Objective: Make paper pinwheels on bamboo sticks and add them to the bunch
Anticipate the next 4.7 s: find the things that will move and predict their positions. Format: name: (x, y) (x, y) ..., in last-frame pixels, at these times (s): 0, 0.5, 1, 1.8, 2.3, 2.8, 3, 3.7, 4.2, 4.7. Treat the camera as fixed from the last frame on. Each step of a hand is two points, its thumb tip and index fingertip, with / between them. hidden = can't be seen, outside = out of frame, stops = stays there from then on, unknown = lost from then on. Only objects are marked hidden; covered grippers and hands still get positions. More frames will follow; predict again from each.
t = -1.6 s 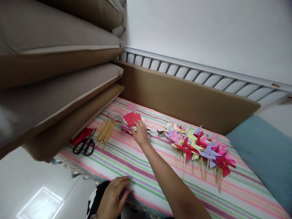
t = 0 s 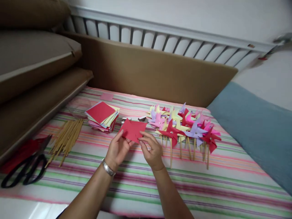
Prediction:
red paper square with diagonal slits: (133, 130) (128, 131) (125, 132) (134, 136) (134, 137) (136, 145) (137, 146) (127, 138) (125, 137) (127, 139)
left hand: (124, 130)/(129, 126) (123, 131)/(127, 126) (122, 133)/(126, 129) (133, 138)/(134, 139) (136, 141)/(135, 137) (138, 145)/(137, 141) (139, 146)/(137, 143) (128, 137)/(126, 136) (126, 137)/(124, 136) (129, 139)/(127, 139)
right hand: (142, 143)/(138, 141) (137, 143)/(134, 141) (133, 146)/(129, 144) (137, 141)/(137, 142) (136, 142)/(136, 143) (139, 144)/(140, 132) (137, 146)/(137, 137) (140, 142)/(137, 136) (135, 146)/(132, 146) (136, 147)/(131, 148)

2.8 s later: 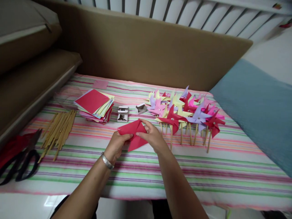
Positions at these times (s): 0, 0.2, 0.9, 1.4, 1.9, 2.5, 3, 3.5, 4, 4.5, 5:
red paper square with diagonal slits: (134, 133) (135, 134) (123, 126) (121, 126) (124, 128) (129, 129) (130, 130) (133, 134) (137, 141) (137, 129) (128, 128)
left hand: (136, 134)/(135, 129) (137, 135)/(135, 131) (124, 126)/(122, 125) (122, 126)/(120, 125) (125, 128)/(123, 128) (130, 132)/(128, 132) (132, 133)/(131, 132) (133, 138)/(131, 138) (138, 144)/(138, 142) (137, 132)/(137, 129) (128, 128)/(127, 127)
right hand: (137, 132)/(138, 119) (135, 134)/(135, 125) (138, 130)/(135, 124) (133, 135)/(130, 135) (134, 136)/(129, 137) (132, 134)/(132, 134) (133, 133)/(133, 134) (139, 131)/(142, 116) (139, 142)/(132, 128) (137, 127)/(140, 120) (137, 126)/(140, 117)

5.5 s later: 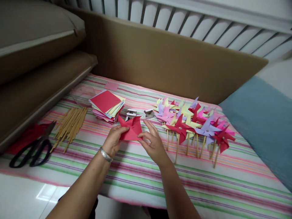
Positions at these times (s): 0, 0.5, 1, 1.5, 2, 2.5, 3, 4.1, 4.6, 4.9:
red paper square with diagonal slits: (131, 129) (137, 134) (136, 134) (136, 135) (143, 143) (145, 135) (137, 133) (128, 129) stops
left hand: (132, 128)/(130, 127) (139, 135)/(139, 134) (140, 136)/(139, 135) (139, 137)/(138, 137) (142, 146)/(141, 146) (146, 136)/(147, 133) (139, 132)/(138, 131) (129, 126)/(127, 127) (130, 126)/(127, 127) (131, 128)/(129, 129)
right hand: (141, 139)/(138, 138) (140, 137)/(140, 138) (141, 136)/(140, 138) (141, 136)/(140, 131) (146, 144)/(139, 128) (147, 133)/(155, 118) (143, 131)/(148, 120) (142, 136)/(139, 135) stops

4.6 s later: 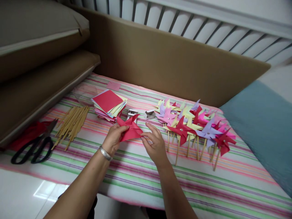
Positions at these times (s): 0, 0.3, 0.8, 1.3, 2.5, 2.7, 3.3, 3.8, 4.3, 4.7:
red paper square with diagonal slits: (130, 129) (131, 130) (132, 130) (135, 132) (138, 135) (138, 136) (138, 134) (138, 135) (138, 132) (139, 131)
left hand: (131, 126)/(129, 127) (132, 128)/(131, 128) (134, 128)/(132, 129) (139, 132)/(137, 131) (143, 136)/(142, 134) (142, 135)/(141, 133) (142, 135)/(141, 132) (143, 136)/(141, 133) (141, 133)/(140, 131) (140, 132)/(140, 129)

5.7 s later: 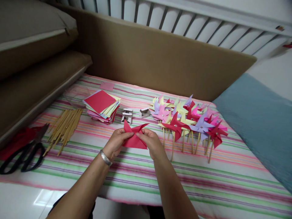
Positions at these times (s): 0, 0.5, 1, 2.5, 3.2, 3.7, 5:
red paper square with diagonal slits: (135, 135) (134, 134) (136, 132) (135, 134) (134, 133) (127, 129) (130, 133)
left hand: (136, 133)/(136, 132) (136, 134)/(135, 132) (136, 133)/(125, 114) (134, 133)/(131, 133) (136, 132)/(135, 131) (128, 128)/(127, 127) (133, 134)/(133, 132)
right hand: (135, 133)/(137, 135) (135, 135)/(138, 137) (138, 131)/(137, 131) (135, 135)/(138, 136) (135, 134)/(136, 135) (137, 131)/(136, 126) (135, 134)/(133, 134)

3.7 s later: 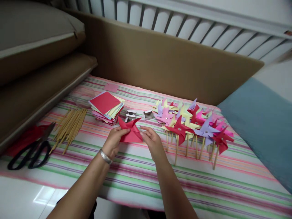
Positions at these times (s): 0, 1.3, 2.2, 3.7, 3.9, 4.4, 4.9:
red paper square with diagonal slits: (131, 130) (134, 135) (134, 135) (138, 137) (137, 137) (109, 115) (103, 115)
left hand: (132, 130)/(131, 129) (137, 136)/(137, 134) (139, 137)/(139, 135) (140, 137)/(139, 135) (140, 137)/(139, 135) (109, 115)/(108, 112) (102, 115)/(103, 113)
right hand: (141, 133)/(140, 128) (139, 135)/(137, 136) (139, 135)/(138, 136) (138, 137)/(137, 135) (138, 137)/(137, 136) (130, 122)/(128, 123) (126, 121)/(127, 119)

